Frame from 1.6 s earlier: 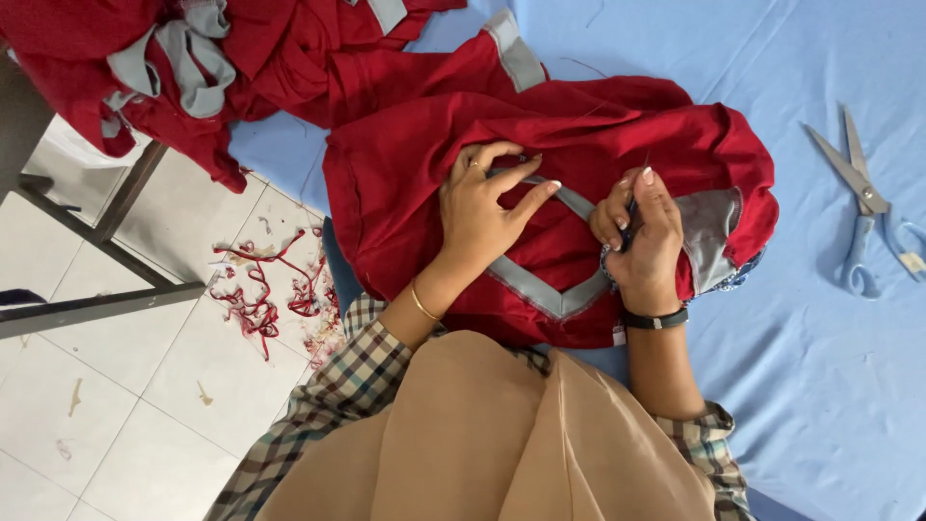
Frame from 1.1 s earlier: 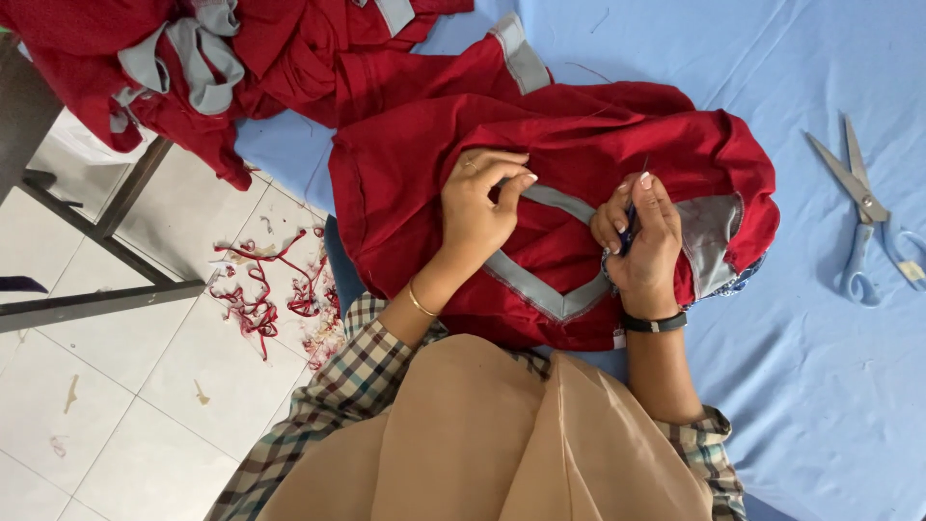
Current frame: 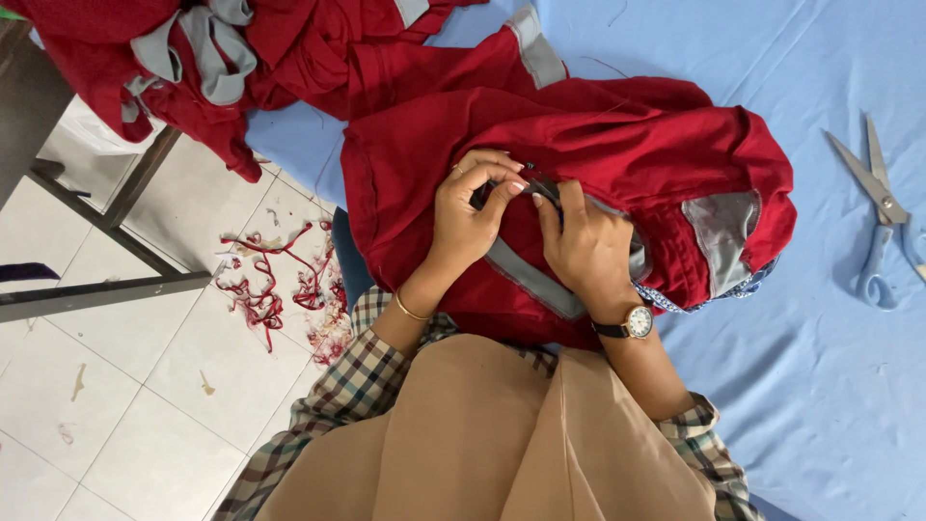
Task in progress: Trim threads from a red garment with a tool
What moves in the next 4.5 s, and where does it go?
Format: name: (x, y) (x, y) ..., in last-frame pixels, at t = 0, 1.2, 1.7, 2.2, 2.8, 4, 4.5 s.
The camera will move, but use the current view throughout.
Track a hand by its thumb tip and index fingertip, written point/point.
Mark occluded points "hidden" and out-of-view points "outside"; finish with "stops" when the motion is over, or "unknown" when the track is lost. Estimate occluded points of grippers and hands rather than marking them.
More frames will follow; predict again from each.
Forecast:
black thread snips on a patterned lanyard: (547, 194) (611, 179) (671, 185) (689, 264) (678, 261) (637, 236) (758, 287)
left hand: (522, 179)/(522, 183) (488, 157)/(496, 168) (454, 156)/(464, 159) (607, 206)/(603, 198) (601, 182)/(592, 196) (632, 218)/(618, 244) (318, 211)/(319, 219)
right hand: (538, 197)/(560, 199) (610, 176)/(592, 194) (691, 167)/(658, 182) (713, 236)/(683, 249) (690, 237)/(668, 249) (630, 238)/(637, 259) (774, 261)/(745, 273)

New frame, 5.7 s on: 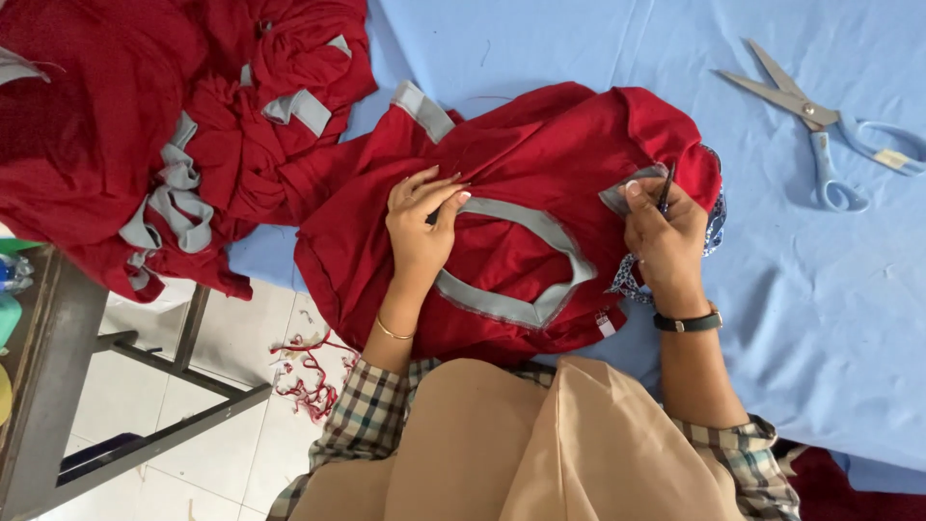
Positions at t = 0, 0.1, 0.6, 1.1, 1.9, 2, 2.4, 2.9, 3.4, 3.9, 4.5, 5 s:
red shirt with gray collar and pocket: (509, 214) (509, 214) (509, 214) (509, 214) (486, 206) (460, 215) (447, 230) (450, 243) (454, 242) (453, 234) stops
black thread snips on a patterned lanyard: (666, 195) (665, 194) (720, 210) (710, 212) (755, 225) (668, 211) (596, 206) (676, 212) (578, 250) (591, 254) (583, 295) (553, 298)
left hand: (472, 194)/(465, 188) (454, 190)/(454, 186) (210, 315)/(206, 319) (288, 295)/(289, 283) (343, 215)/(348, 223) (349, 210)/(363, 216) (351, 250)/(347, 228) (382, 262)/(345, 230) (532, 333)/(481, 239) (529, 281)/(521, 280) (512, 299)/(511, 292) (516, 311)/(520, 310)
right hand: (634, 187)/(627, 190) (632, 186)/(626, 190) (724, 180)/(681, 189) (688, 198)/(691, 173) (696, 193)/(702, 212) (633, 189)/(640, 210) (563, 201)/(582, 203) (629, 205)/(641, 208) (548, 246)/(544, 213) (552, 245)/(554, 227) (558, 299)/(568, 290) (545, 303)/(570, 307)

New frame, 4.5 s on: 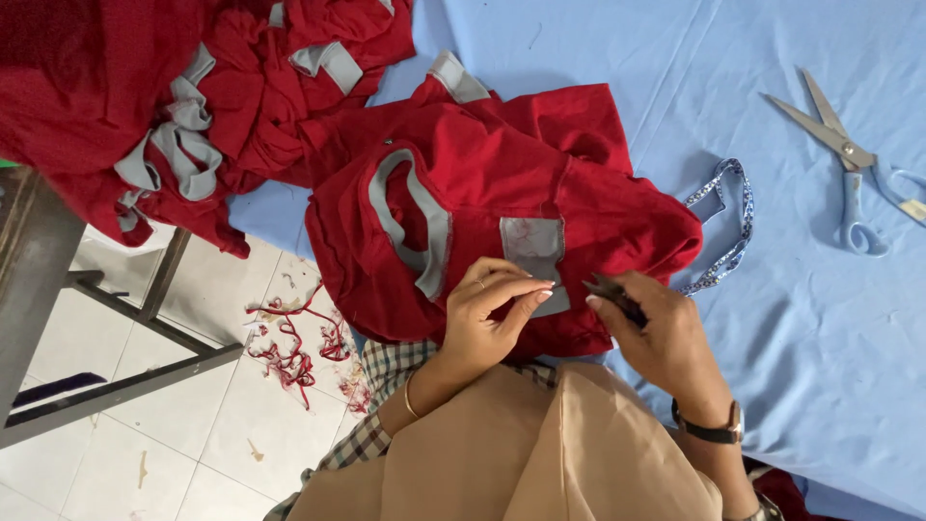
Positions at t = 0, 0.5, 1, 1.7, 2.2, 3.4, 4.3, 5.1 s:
black thread snips on a patterned lanyard: (616, 298) (579, 297) (628, 233) (631, 224) (632, 220) (563, 247) (636, 245) (709, 342)
left hand: (546, 293)/(548, 286) (553, 307)/(558, 306) (474, 259)/(489, 260) (522, 226)/(523, 222) (462, 193)/(477, 202) (532, 221)/(531, 222) (481, 226)/(485, 234) (505, 248)/(510, 251)
right hand: (591, 299)/(600, 291) (571, 301)/(594, 308) (612, 239)/(610, 252) (631, 202)/(611, 217) (630, 202)/(612, 219) (555, 249)/(576, 258) (596, 233)/(614, 228) (675, 325)/(674, 345)

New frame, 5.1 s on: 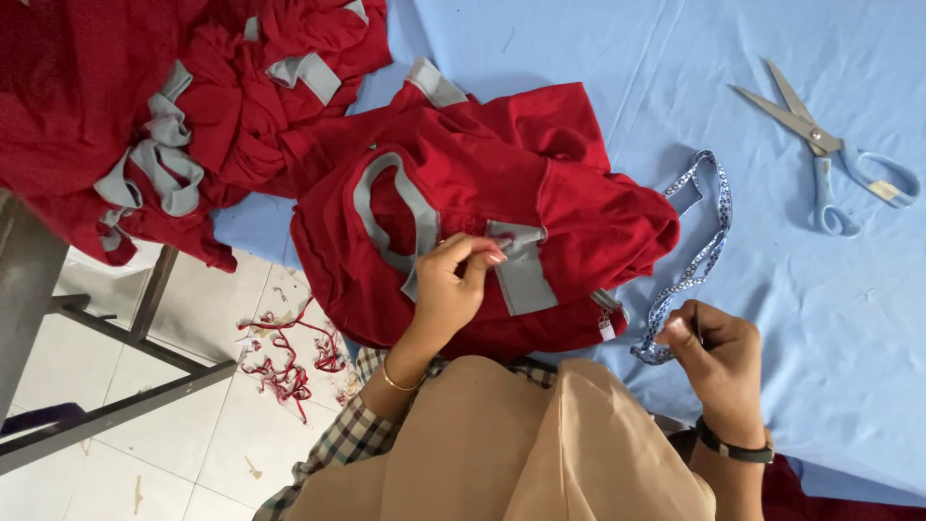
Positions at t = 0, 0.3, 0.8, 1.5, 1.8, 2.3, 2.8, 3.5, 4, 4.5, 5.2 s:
black thread snips on a patterned lanyard: (697, 331) (636, 252) (683, 244) (399, 380) (428, 361) (507, 227) (474, 242) (483, 213) (617, 196) (585, 244) (590, 260)
left hand: (493, 249)/(498, 253) (398, 260)/(387, 264) (161, 399)/(175, 396) (241, 310)/(222, 295) (411, 245)/(392, 224) (444, 222)/(439, 226) (412, 227)/(414, 233) (383, 236)/(396, 250) (142, 441)/(139, 446) (442, 284)/(428, 268) (443, 243)/(457, 255)
right hand: (664, 317)/(664, 337) (607, 240)/(625, 216) (647, 228)/(649, 232) (383, 398)/(373, 384) (401, 370)/(420, 370) (476, 213)/(483, 242) (451, 243)/(475, 254) (465, 218)/(480, 231) (626, 181)/(598, 216) (563, 237)/(550, 251) (557, 246)/(561, 254)

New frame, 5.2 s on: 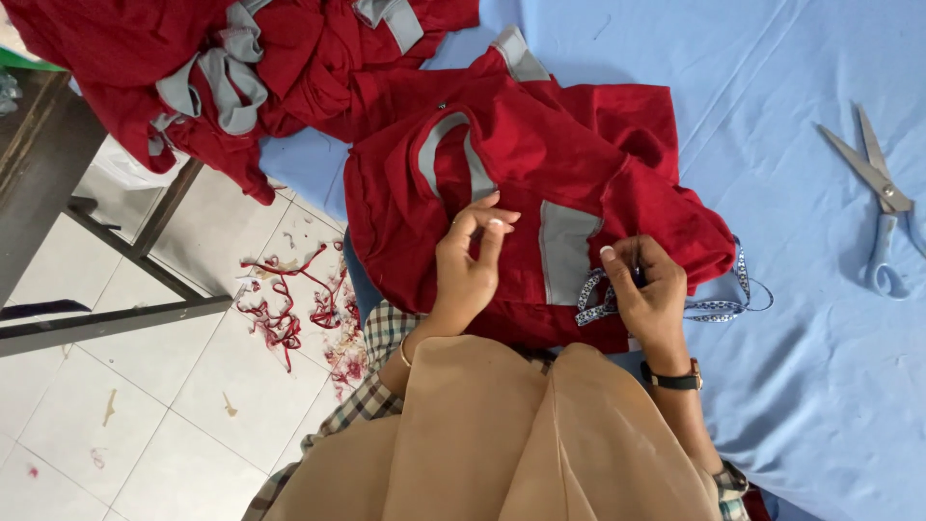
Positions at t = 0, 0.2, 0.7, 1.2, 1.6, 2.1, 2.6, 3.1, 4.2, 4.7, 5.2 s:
red shirt with gray collar and pocket: (530, 210) (530, 210) (530, 210) (530, 210) (530, 210) (530, 210) (530, 210) (519, 202) (510, 216) (505, 216) (519, 217)
black thread snips on a patterned lanyard: (638, 269) (629, 260) (620, 259) (646, 253) (650, 256) (653, 254) (651, 252) (524, 189) (524, 195) (541, 197) (578, 203)
left hand: (500, 221)/(510, 236) (437, 219)/(461, 253) (209, 265)/(208, 276) (506, 247)/(499, 229) (598, 251)/(601, 251) (541, 236)/(549, 254) (519, 253)/(520, 274) (365, 205)/(368, 195) (299, 301)/(310, 304) (276, 254)/(261, 238) (392, 185)/(390, 186)
right hand: (608, 249)/(609, 258) (589, 253)/(601, 242) (589, 252)/(596, 252) (616, 254)/(610, 256) (620, 251)/(615, 253) (622, 249)/(618, 252) (632, 242)/(611, 263) (489, 185)/(501, 184) (497, 193)/(504, 191) (507, 197)/(513, 201) (540, 205)/(540, 204)

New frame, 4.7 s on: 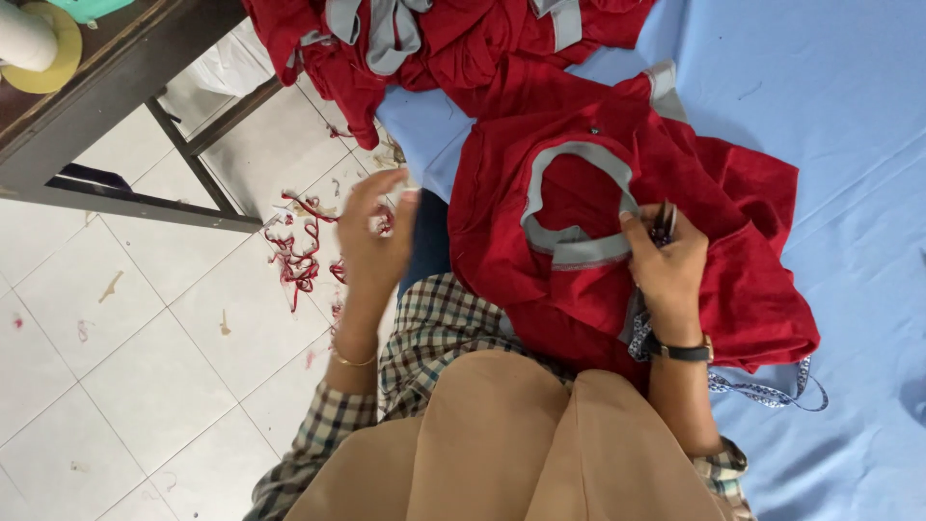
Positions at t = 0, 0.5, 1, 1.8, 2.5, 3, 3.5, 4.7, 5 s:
red shirt with gray collar and pocket: (625, 232) (636, 238) (636, 236) (655, 235) (646, 238) (645, 244) (636, 248) (645, 243) (651, 243)
black thread snips on a patterned lanyard: (664, 226) (699, 243) (701, 240) (817, 304) (713, 334) (738, 334) (715, 357) (783, 329) (794, 360)
left hand: (406, 194)/(400, 174) (535, 166)/(530, 166) (457, 155)/(472, 168) (564, 183)/(564, 187) (604, 259)/(585, 243) (576, 265)/(583, 258) (608, 307)/(566, 255) (694, 269)/(710, 234) (704, 295)/(707, 290)
right hand: (630, 215)/(632, 220) (659, 233)/(658, 232) (663, 230)/(660, 229) (764, 304)/(774, 288) (659, 328)/(676, 342) (694, 312)/(698, 322) (663, 345)/(674, 374) (723, 300)/(732, 295) (731, 331)/(745, 324)

